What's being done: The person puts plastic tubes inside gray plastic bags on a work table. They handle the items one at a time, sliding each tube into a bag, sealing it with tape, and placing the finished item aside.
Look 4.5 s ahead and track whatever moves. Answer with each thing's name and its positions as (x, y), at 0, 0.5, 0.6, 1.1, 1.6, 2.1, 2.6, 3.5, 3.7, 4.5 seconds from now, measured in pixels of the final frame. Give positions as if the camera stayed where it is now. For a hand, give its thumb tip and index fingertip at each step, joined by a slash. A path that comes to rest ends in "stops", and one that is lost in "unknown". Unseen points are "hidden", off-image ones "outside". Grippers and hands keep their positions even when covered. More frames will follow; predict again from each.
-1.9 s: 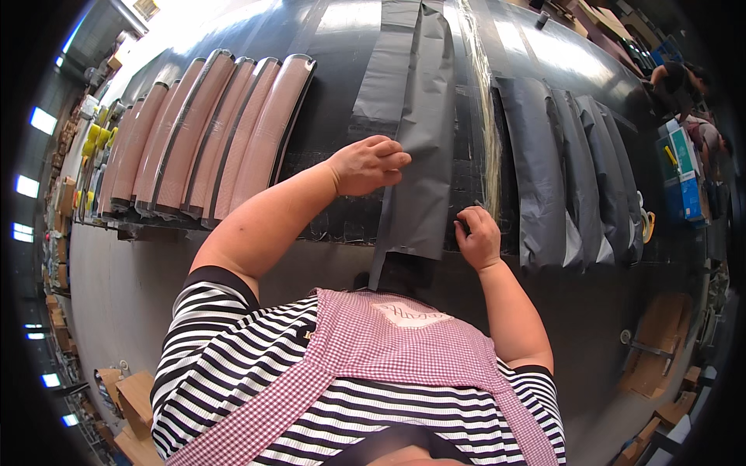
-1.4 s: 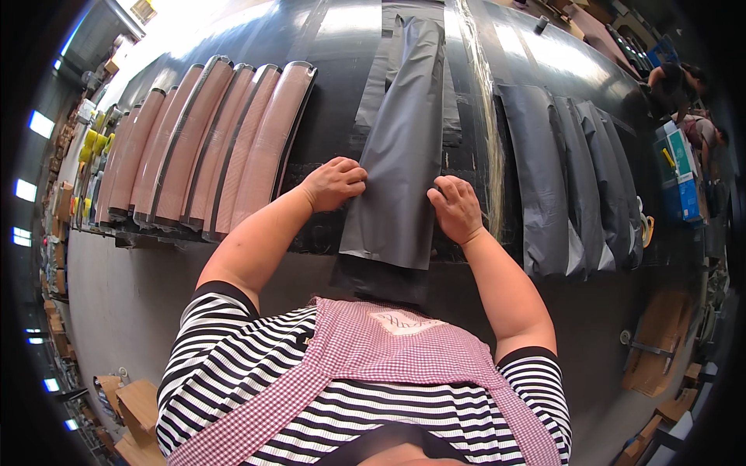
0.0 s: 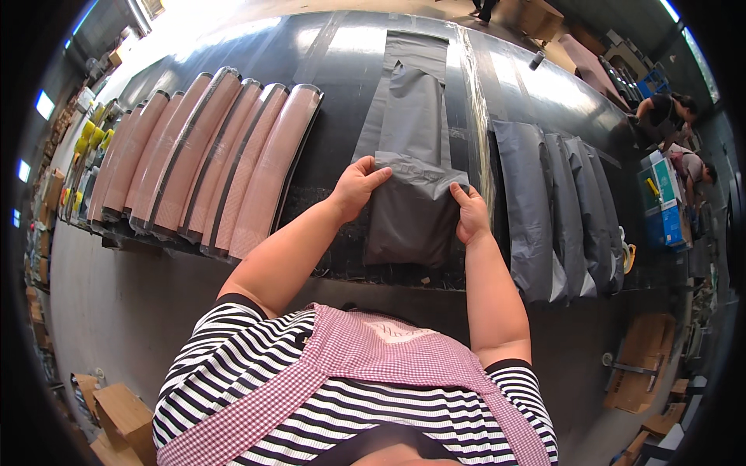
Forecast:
gray plastic bag: (411, 169) (406, 168) (404, 169) (429, 165) (508, 196) (506, 202) stops
pink plastic-wrapped tube: (274, 167) (274, 167) (274, 167) (274, 167) (284, 158) (372, 185) (463, 209) (441, 264) (436, 263) (461, 175)
gray plastic bag: hidden hidden hidden (386, 125) (386, 125) (386, 125) (386, 125) (394, 119) (399, 120) (397, 136)
left hand: (391, 169)/(388, 171) (380, 174)/(369, 186) (382, 178)/(365, 185) (364, 177)/(353, 167) (288, 209)/(269, 155) (337, 185)/(378, 190) (382, 181)/(386, 168) (409, 171)/(408, 170) (423, 159)/(421, 160) (406, 235)/(414, 175)
right hand: (454, 183)/(450, 184) (435, 186)/(433, 197) (434, 187)/(441, 194) (429, 179)/(455, 164) (506, 240)/(533, 204) (412, 175)/(382, 177) (452, 195)/(473, 183) (434, 306)/(458, 258) (429, 304)/(452, 254) (492, 204)/(493, 167)

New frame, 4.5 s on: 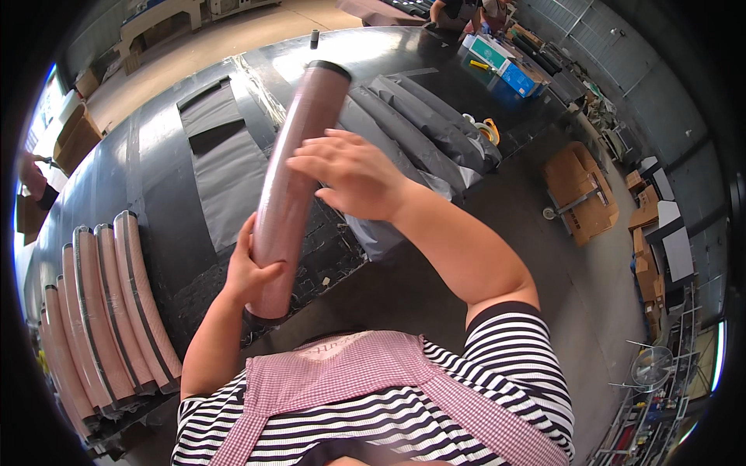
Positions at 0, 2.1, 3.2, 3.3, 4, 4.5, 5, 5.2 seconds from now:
pink plastic-wrapped tube: (294, 186) (267, 197) (267, 197) (267, 197) (260, 200) (262, 200) (255, 202) (246, 208)
yellow tape dispenser: (486, 130) (336, 254) (367, 299) (366, 299) (368, 310) (408, 316) (519, 206) (526, 155)
left hand: (283, 266)/(257, 215) (293, 214)/(306, 233) (304, 226)/(304, 215) (301, 224)/(301, 209) (327, 271)/(333, 242) (326, 267)/(329, 238) (328, 264)/(330, 244) (316, 280)/(321, 250)
right hand: (320, 191)/(297, 163) (357, 278)/(342, 236) (376, 324)/(373, 288) (375, 324)/(372, 288) (377, 334)/(375, 300) (402, 304)/(394, 290) (528, 214)/(512, 199) (532, 164)/(516, 162)

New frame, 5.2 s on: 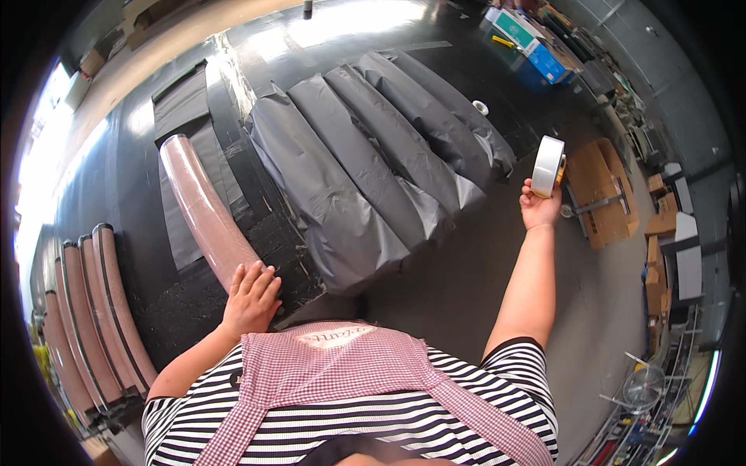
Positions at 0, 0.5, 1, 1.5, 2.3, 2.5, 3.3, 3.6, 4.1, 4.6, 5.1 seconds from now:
pink plastic-wrapped tube: (210, 221) (211, 227) (216, 218) (223, 209) (281, 296) (286, 296) (241, 281) (241, 281) hidden hidden hidden
gray plastic bag: (216, 175) (216, 175) (216, 175) (216, 175) (192, 180) (191, 188) (186, 171) (206, 253) (199, 243) (170, 214) (197, 255)
yellow tape dispenser: (548, 167) (516, 135) stops
left hand: (274, 309)/(277, 281) (279, 319)/(281, 287) (297, 306)/(295, 271) (223, 272)/(221, 256) (206, 233)/(209, 231) (197, 235)/(196, 234) (174, 215)/(173, 212) (237, 353)/(236, 350) (242, 357)/(237, 354) (207, 327)/(203, 325) (241, 350)/(225, 341)
right hand: (553, 178)/(534, 173) (520, 137)/(515, 139) (345, 149)/(331, 130) (217, 249)/(233, 223) (317, 388)/(320, 331) (312, 375)/(320, 322) (231, 209)/(236, 203) (292, 340)/(292, 335) (291, 352)/(299, 352) (230, 301)/(228, 294) (281, 323)/(285, 328)

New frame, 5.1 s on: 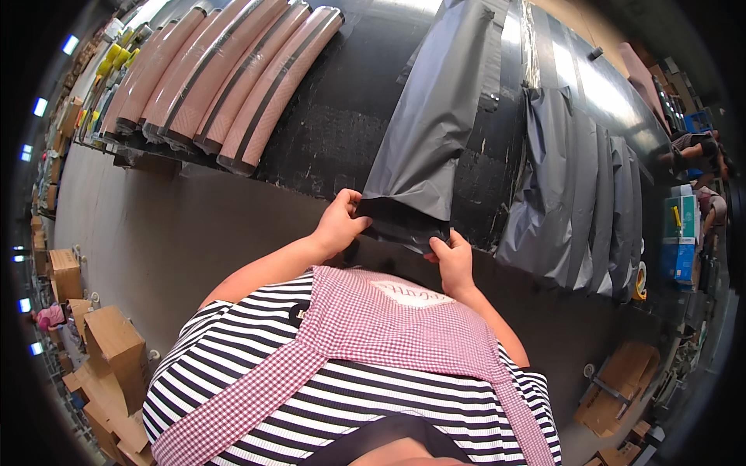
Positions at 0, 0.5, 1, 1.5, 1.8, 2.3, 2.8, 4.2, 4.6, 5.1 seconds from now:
gray plastic bag: (429, 122) (432, 130) (431, 131) (442, 111) (447, 90) (442, 113) (434, 121) (520, 147) (521, 156) (521, 156)
pink plastic-wrapped tube: (277, 87) (277, 87) (277, 87) (277, 87) (277, 87) (277, 87) (277, 87) (329, 97) (419, 118) (459, 145)
gray plastic bag: hidden hidden hidden hidden hidden hidden hidden (407, 11) (407, 11) (442, 27)
left hand: (369, 220)/(360, 199) (429, 251)/(433, 245) (257, 265)/(262, 259) (384, 165)/(393, 163) (390, 148)/(401, 146) (408, 121)/(415, 122) (410, 115)/(396, 129) (285, 104)/(347, 103) (386, 128)/(414, 143) (431, 86)/(433, 85)
right hand: (434, 236)/(431, 242) (433, 252)/(430, 252) (446, 253)/(442, 245) (453, 194)/(448, 189) (454, 180)/(453, 176) (482, 149)/(477, 146) (459, 140)/(458, 153) (497, 168)/(520, 143) (446, 112)/(420, 114) (465, 158)/(465, 150)

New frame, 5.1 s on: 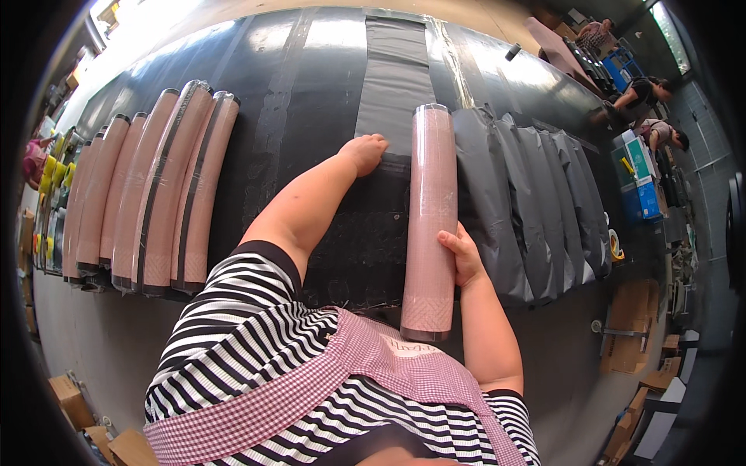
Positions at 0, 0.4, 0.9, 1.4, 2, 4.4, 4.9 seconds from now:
pink plastic-wrapped tube: (432, 221) (429, 236) (392, 226) (395, 240) hidden hidden hidden
gray plastic bag: (392, 107) (399, 98) (389, 85) (394, 125) (413, 200) (430, 225) (430, 225)
left hand: (380, 156)/(381, 153) (387, 141)/(385, 142) (374, 122)/(375, 120) (364, 193)/(367, 191) (376, 311)/(376, 292) (308, 291)/(320, 280) (251, 359)/(248, 352)
right hand: (443, 234)/(436, 219) (440, 279)/(441, 242) (408, 214)/(420, 211) (417, 215)/(416, 205) (408, 326)/(407, 324) (441, 321)/(436, 299) (439, 319)/(438, 299)

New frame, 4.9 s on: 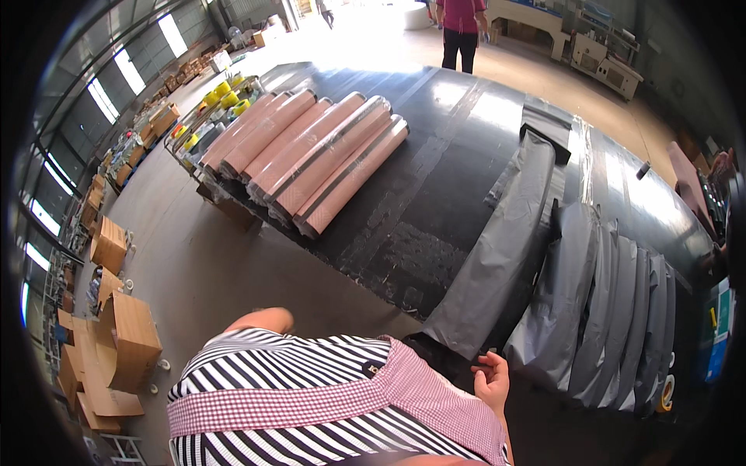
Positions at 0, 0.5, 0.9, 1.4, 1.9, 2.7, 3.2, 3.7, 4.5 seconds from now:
gray plastic bag: (504, 250) (504, 250) (501, 246) (491, 240) (492, 246) (482, 244) (483, 239) (496, 229) (492, 254)
left hand: (307, 318)/(308, 314) (410, 301)/(418, 297) (449, 291)/(454, 288) (439, 284)/(443, 280) (431, 277)/(434, 273) (421, 263)/(426, 262) (415, 259)/(421, 257) (436, 270)/(439, 270) (477, 247)/(477, 250)
right hand: (478, 374)/(487, 355) (492, 357)/(502, 336) (502, 345)/(512, 318) (492, 314)/(494, 308) (483, 315)/(484, 312) (463, 306)/(463, 301) (479, 313)/(477, 306) (474, 304)/(471, 295) (514, 287)/(509, 290)

